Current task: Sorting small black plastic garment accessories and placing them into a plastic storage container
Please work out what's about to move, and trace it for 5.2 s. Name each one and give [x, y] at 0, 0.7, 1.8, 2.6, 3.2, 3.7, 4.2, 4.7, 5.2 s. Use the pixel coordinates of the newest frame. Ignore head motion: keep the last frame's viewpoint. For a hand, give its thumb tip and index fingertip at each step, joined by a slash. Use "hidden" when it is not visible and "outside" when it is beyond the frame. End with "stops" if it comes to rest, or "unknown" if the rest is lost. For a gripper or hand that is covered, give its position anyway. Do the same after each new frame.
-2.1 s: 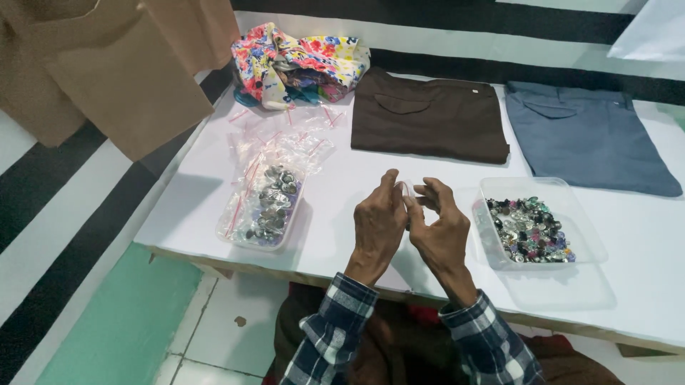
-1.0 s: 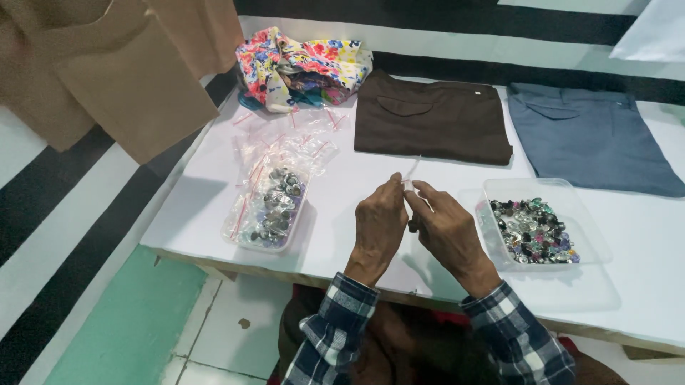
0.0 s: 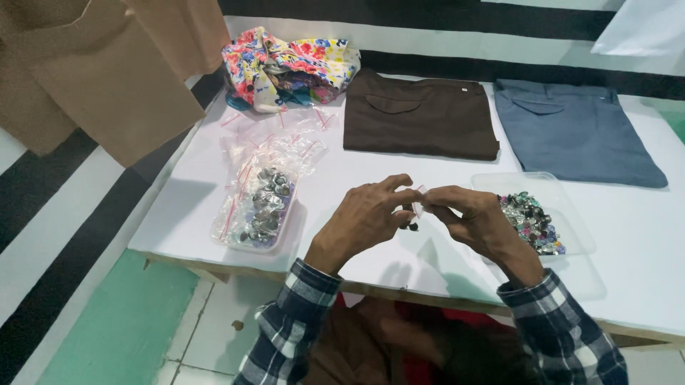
small clear zip bag: [418, 201] [407, 193] [388, 205] [392, 210] [381, 206] [387, 208] [380, 206] [386, 209] [391, 214]
small black button: hidden [415, 225] [425, 228] [405, 199] hidden hidden hidden hidden hidden
small black button: hidden [403, 224] [403, 224] [403, 224] [404, 222] [414, 206] hidden hidden hidden
left hand: [410, 215]/[422, 201] [396, 203]/[401, 197] [381, 205]/[382, 203] [392, 208]/[390, 205] [369, 205]/[373, 204] [377, 207]/[379, 205] [374, 204]/[373, 202] [377, 208]/[380, 205] [388, 209]/[389, 206]
right hand: [430, 208]/[421, 205] [417, 215]/[413, 190] [420, 232]/[417, 224] [409, 200]/[401, 187] [406, 229]/[405, 221] [417, 208]/[416, 202] [420, 201]/[413, 192] [416, 219]/[413, 213] [406, 203]/[403, 192]

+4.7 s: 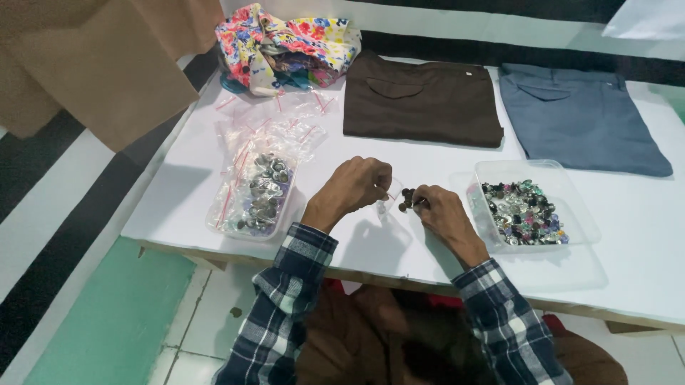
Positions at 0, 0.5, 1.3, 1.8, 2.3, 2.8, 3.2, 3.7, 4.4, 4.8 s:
small black button: [406, 191] [406, 193] [407, 194] [427, 195] [404, 179] hidden hidden hidden hidden hidden
small black button: hidden hidden hidden [414, 202] [414, 202] [414, 202] [414, 207] [401, 180] hidden hidden
small black button: hidden hidden hidden [405, 201] [405, 201] [405, 201] [418, 212] [408, 187] [407, 183] hidden
right hand: [417, 207]/[415, 200] [410, 191]/[407, 179] [426, 208]/[402, 193] [430, 199]/[421, 190] [404, 186]/[399, 170] [421, 203]/[410, 189] [419, 212]/[410, 203] [403, 183]/[396, 173] [409, 183]/[403, 171] [403, 212]/[402, 204]

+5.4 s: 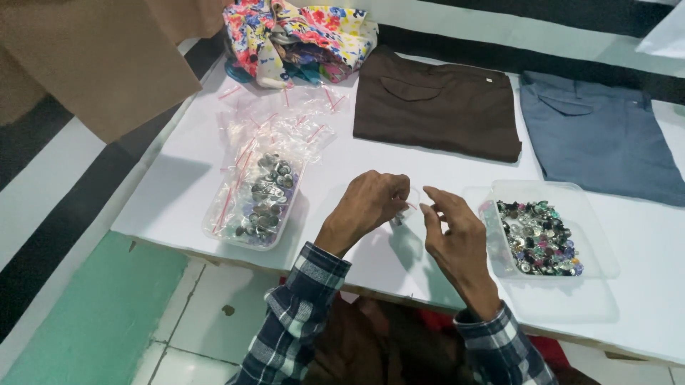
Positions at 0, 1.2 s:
small clear zip bag: [405, 209] [413, 225]
left hand: [401, 206]/[402, 202] [422, 209]/[419, 207]
right hand: [424, 206]/[425, 188] [428, 214]/[426, 207]

